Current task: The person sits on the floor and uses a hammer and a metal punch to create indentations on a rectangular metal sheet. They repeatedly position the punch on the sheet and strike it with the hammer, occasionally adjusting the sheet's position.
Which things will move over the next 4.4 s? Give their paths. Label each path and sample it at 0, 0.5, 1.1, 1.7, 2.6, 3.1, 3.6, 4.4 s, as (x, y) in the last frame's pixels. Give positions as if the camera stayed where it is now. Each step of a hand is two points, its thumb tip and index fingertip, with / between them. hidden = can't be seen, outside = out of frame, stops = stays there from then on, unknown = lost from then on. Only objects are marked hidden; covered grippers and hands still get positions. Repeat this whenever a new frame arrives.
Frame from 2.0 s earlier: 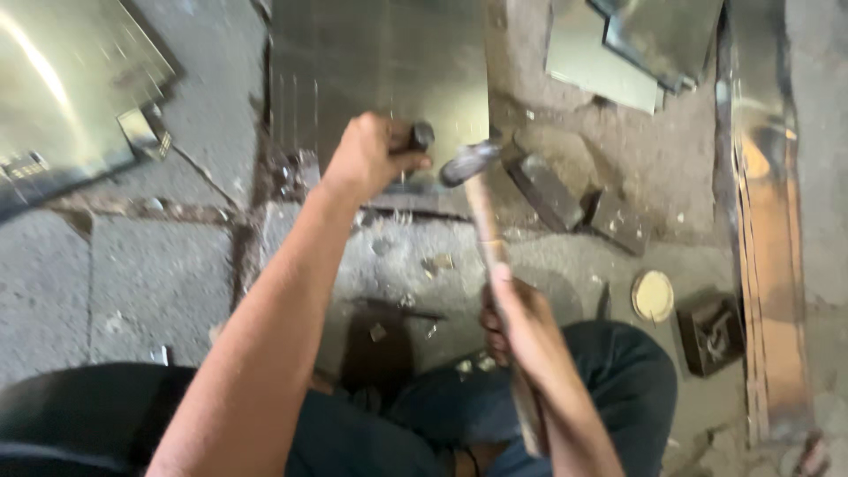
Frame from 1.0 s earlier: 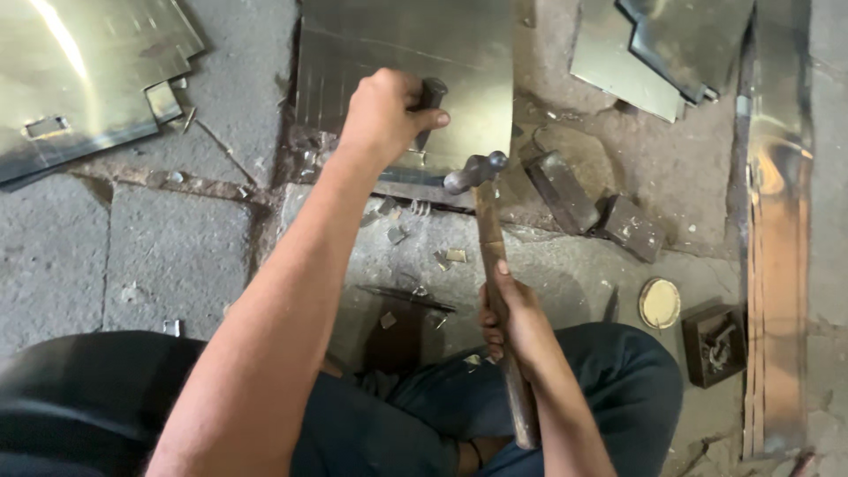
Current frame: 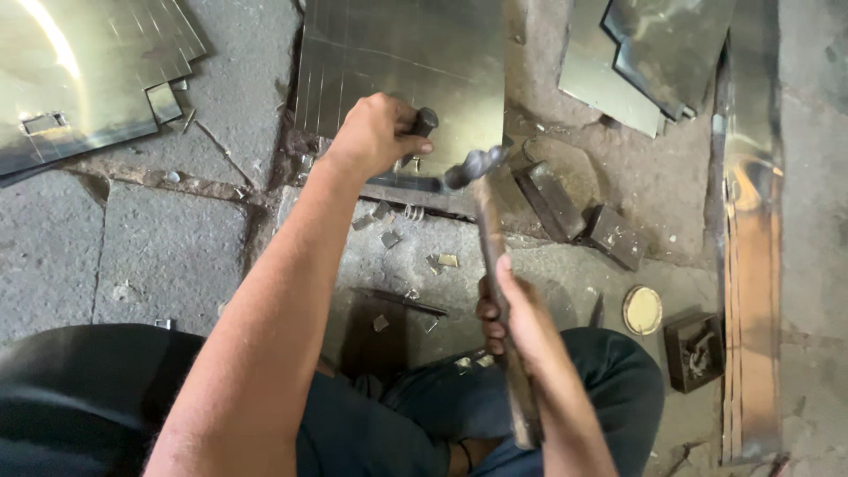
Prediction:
ball-peen hammer with wooden handle: (497, 265) (479, 248) (484, 275) (484, 274) (491, 256) (482, 281) stops
short steel punch: (419, 131) (409, 132) (423, 139) (418, 135) (404, 138) (386, 114) (378, 131) (383, 132)
left hand: (430, 152)/(420, 125) (415, 154)/(407, 127) (435, 158)/(427, 128) (427, 154)/(418, 129) (415, 165)/(407, 139) (412, 113)/(401, 101) (407, 152)/(399, 135) (406, 157)/(401, 138)
right hand: (509, 258)/(485, 295) (482, 247)/(463, 280) (489, 265)/(471, 300) (491, 263)/(473, 301) (501, 251)/(477, 282) (489, 272)/(469, 307) stops

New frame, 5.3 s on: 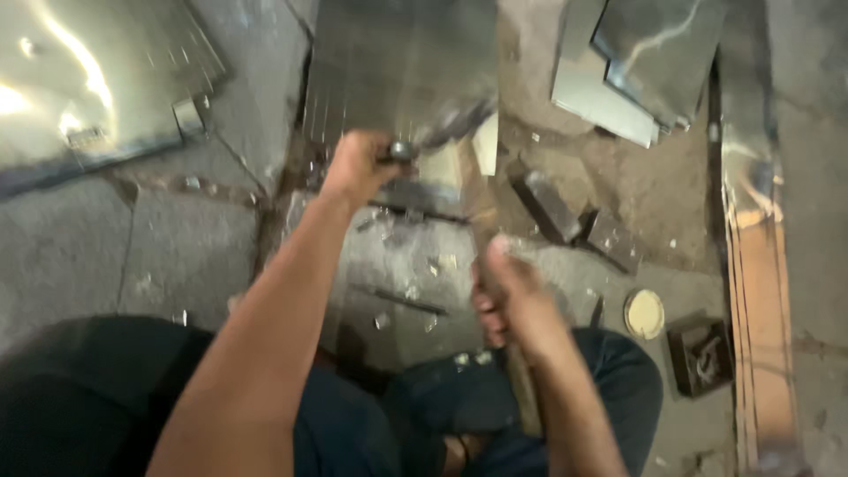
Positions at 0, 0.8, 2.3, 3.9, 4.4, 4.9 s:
ball-peen hammer with wooden handle: (489, 245) (483, 277) (569, 226) hidden hidden hidden
short steel punch: (394, 152) (418, 138) (426, 157) hidden hidden hidden
dark rectangular metal sheet with notched corners: (403, 77) (403, 77) (403, 77) (403, 77) (403, 77) (476, 116)
left hand: (402, 165)/(403, 146) (426, 161)/(419, 143) (425, 171)/(410, 156) (443, 199)/(445, 160) (446, 203)/(448, 183) (443, 204)/(446, 196)
right hand: (499, 239)/(477, 281) (487, 265)/(472, 302) (595, 256)/(536, 292) unknown

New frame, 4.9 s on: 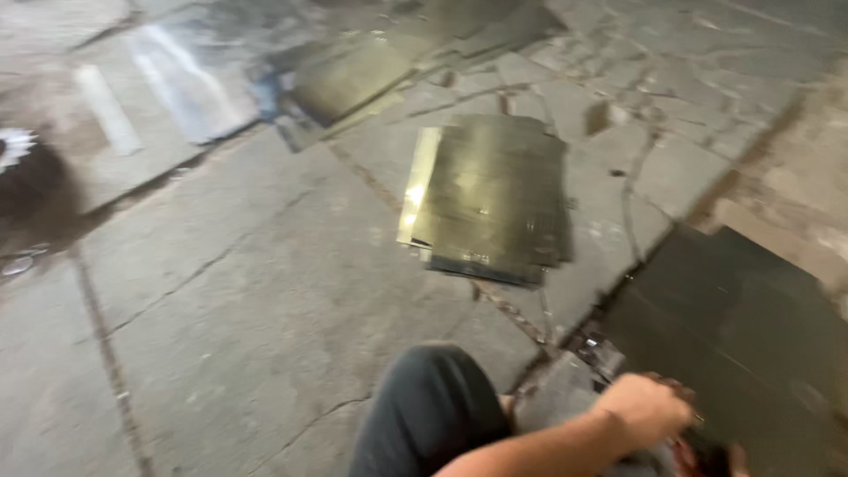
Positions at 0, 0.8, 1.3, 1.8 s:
dark rectangular metal sheet with notched corners: (735, 351) (746, 368) stops
left hand: (666, 424)/(671, 418) (624, 434)/(644, 413) (613, 414)/(642, 402) (619, 427)/(642, 420)
right hand: (714, 439)/(681, 431) (616, 440)/(619, 422) (618, 440)/(623, 434) (622, 444)/(608, 438)

